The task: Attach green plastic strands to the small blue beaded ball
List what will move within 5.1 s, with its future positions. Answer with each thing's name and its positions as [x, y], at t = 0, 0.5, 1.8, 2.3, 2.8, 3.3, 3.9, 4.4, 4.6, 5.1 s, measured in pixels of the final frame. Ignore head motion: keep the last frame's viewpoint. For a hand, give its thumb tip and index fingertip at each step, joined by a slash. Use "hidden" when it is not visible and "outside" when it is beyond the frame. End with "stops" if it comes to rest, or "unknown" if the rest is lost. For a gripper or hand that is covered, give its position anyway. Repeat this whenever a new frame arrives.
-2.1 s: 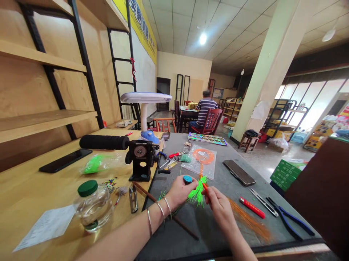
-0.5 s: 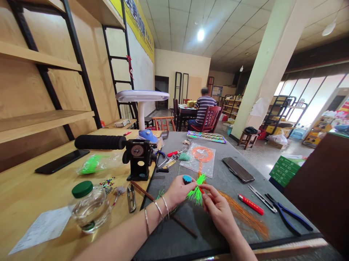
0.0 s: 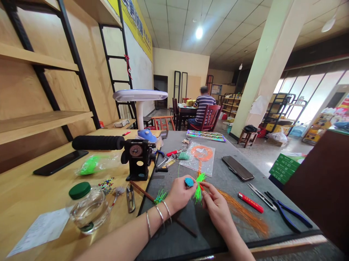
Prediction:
small blue beaded ball: [189, 182] [189, 181] [190, 183] [190, 184] [194, 188] [195, 191] [193, 188] [192, 186] [191, 184] [188, 181]
orange pointed tool: [203, 189] [206, 196] [206, 194] [208, 194] [209, 201] [213, 206] [226, 179] [228, 184] stops
blue-handled pliers: [287, 212] [287, 212] [287, 212] [287, 212] [287, 212] [287, 212] [287, 212] [276, 200] [282, 210] [248, 199]
left hand: [198, 185]/[197, 188] [196, 187]/[193, 190] [200, 188]/[196, 191] [203, 188]/[199, 189] [205, 199]/[206, 195] [207, 201]/[206, 201] [206, 196]/[203, 200] [209, 196]/[203, 199] [208, 193]/[203, 196] [206, 188]/[201, 191]
right hand: [202, 189]/[198, 184] [203, 197]/[196, 192] [203, 195]/[202, 198] [207, 193]/[205, 197] [209, 203]/[207, 208] [213, 206]/[212, 212] [227, 183]/[223, 180] [271, 198]/[276, 194] [282, 213]/[289, 207] [247, 207]/[242, 196]

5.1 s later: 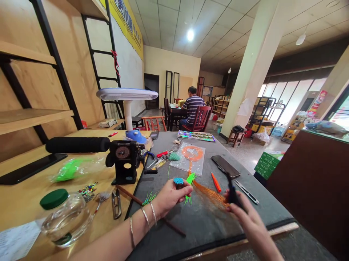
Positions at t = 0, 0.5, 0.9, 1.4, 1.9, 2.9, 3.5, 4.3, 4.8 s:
small blue beaded ball: [178, 182] [178, 181] [179, 181] [178, 181] [181, 183] [185, 191] [183, 191] [183, 187] [183, 186]
blue-handled pliers: [233, 196] [205, 205] [205, 207] [204, 207] [207, 205] [217, 218] [268, 193] [271, 205] [271, 205]
silver thread snips: [247, 192] [247, 192] [247, 192] [247, 192] [247, 192] [247, 192] [247, 192] [250, 185] [199, 199]
left hand: [195, 188]/[191, 191] [195, 186]/[191, 190] [195, 187]/[190, 191] [195, 187]/[190, 191] [197, 191]/[193, 190] [203, 199]/[200, 194] [199, 198]/[197, 199] [198, 194]/[194, 197] [198, 194]/[195, 197]
right hand: [233, 203]/[229, 193] [205, 214]/[204, 200] [204, 214]/[202, 204] [205, 215]/[202, 204] [204, 212]/[205, 209] [213, 225]/[211, 219] [262, 195]/[270, 197] [248, 188]/[248, 188] [199, 201]/[199, 202]

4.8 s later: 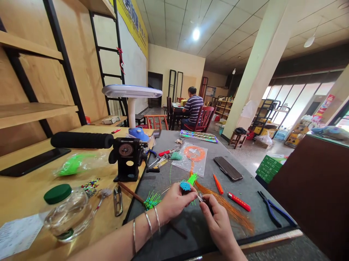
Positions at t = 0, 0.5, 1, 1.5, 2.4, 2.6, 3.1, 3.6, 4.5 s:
silver thread snips: [202, 201] [201, 200] [210, 197] [242, 190] [251, 198] stops
red lighter: [239, 202] [239, 202] [239, 202] [239, 202] [208, 197] [204, 197] [202, 197] [202, 198] [230, 185]
left hand: [200, 195]/[197, 198] [199, 197]/[197, 200] [198, 196]/[196, 199] [196, 194]/[195, 198] [192, 190]/[194, 192] [193, 191]/[194, 194] [195, 192]/[194, 195] stops
right hand: [201, 203]/[200, 203] [199, 203]/[200, 209] [209, 198]/[208, 207] [241, 189]/[243, 190] [209, 182]/[201, 197] [204, 183]/[201, 198] [203, 188]/[201, 201] [203, 186]/[200, 200] [228, 183]/[226, 190]

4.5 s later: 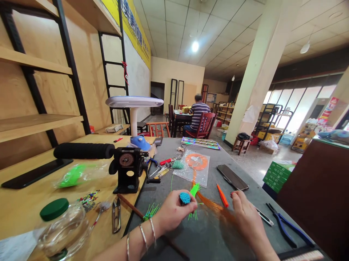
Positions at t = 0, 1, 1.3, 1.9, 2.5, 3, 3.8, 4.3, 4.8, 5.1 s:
small blue beaded ball: [185, 198] [185, 202] [186, 201] [184, 199] [184, 199] [185, 200] [186, 203] [187, 205] stops
red lighter: [234, 197] [243, 210] stops
left hand: [198, 205]/[195, 208] [196, 206]/[192, 211] [196, 211]/[196, 206] [197, 206]/[195, 207] [200, 208]/[197, 209] [197, 208]/[197, 208] [195, 210]/[196, 210] [197, 211]/[196, 212] [196, 215]/[195, 216] [197, 215]/[196, 217]
right hand: [232, 194]/[230, 202] [200, 208]/[193, 203] [201, 207]/[197, 208] [202, 209]/[197, 207] [201, 209]/[198, 210] [201, 212]/[200, 214] [201, 212]/[198, 213] [201, 212]/[198, 214] [202, 215]/[200, 217] [202, 216]/[199, 217]

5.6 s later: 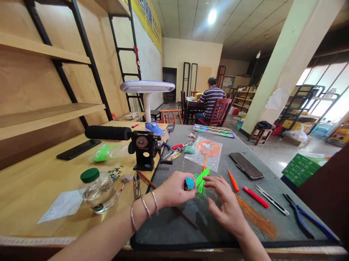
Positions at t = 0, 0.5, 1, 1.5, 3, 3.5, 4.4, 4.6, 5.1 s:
small blue beaded ball: [189, 183] [183, 182] [185, 185] [184, 206] [186, 203] [188, 189] [198, 175] [194, 173] [191, 171]
red lighter: [256, 197] [256, 197] [256, 197] [256, 197] [256, 197] [256, 197] [250, 190] [256, 184] [211, 187]
left hand: [195, 191]/[195, 192] [195, 192]/[192, 192] [197, 194]/[194, 195] [184, 220]/[186, 213] [186, 215]/[187, 209] [192, 197]/[191, 199] [207, 186]/[200, 188] [209, 182]/[200, 185] [205, 171]/[201, 177]
right hand: [210, 199]/[205, 189] [212, 190]/[211, 193] [200, 196]/[199, 193] [205, 204]/[201, 205] [196, 218]/[198, 222] [200, 220]/[202, 225] [252, 190]/[251, 195] [253, 188]/[251, 189] [211, 173]/[205, 191]

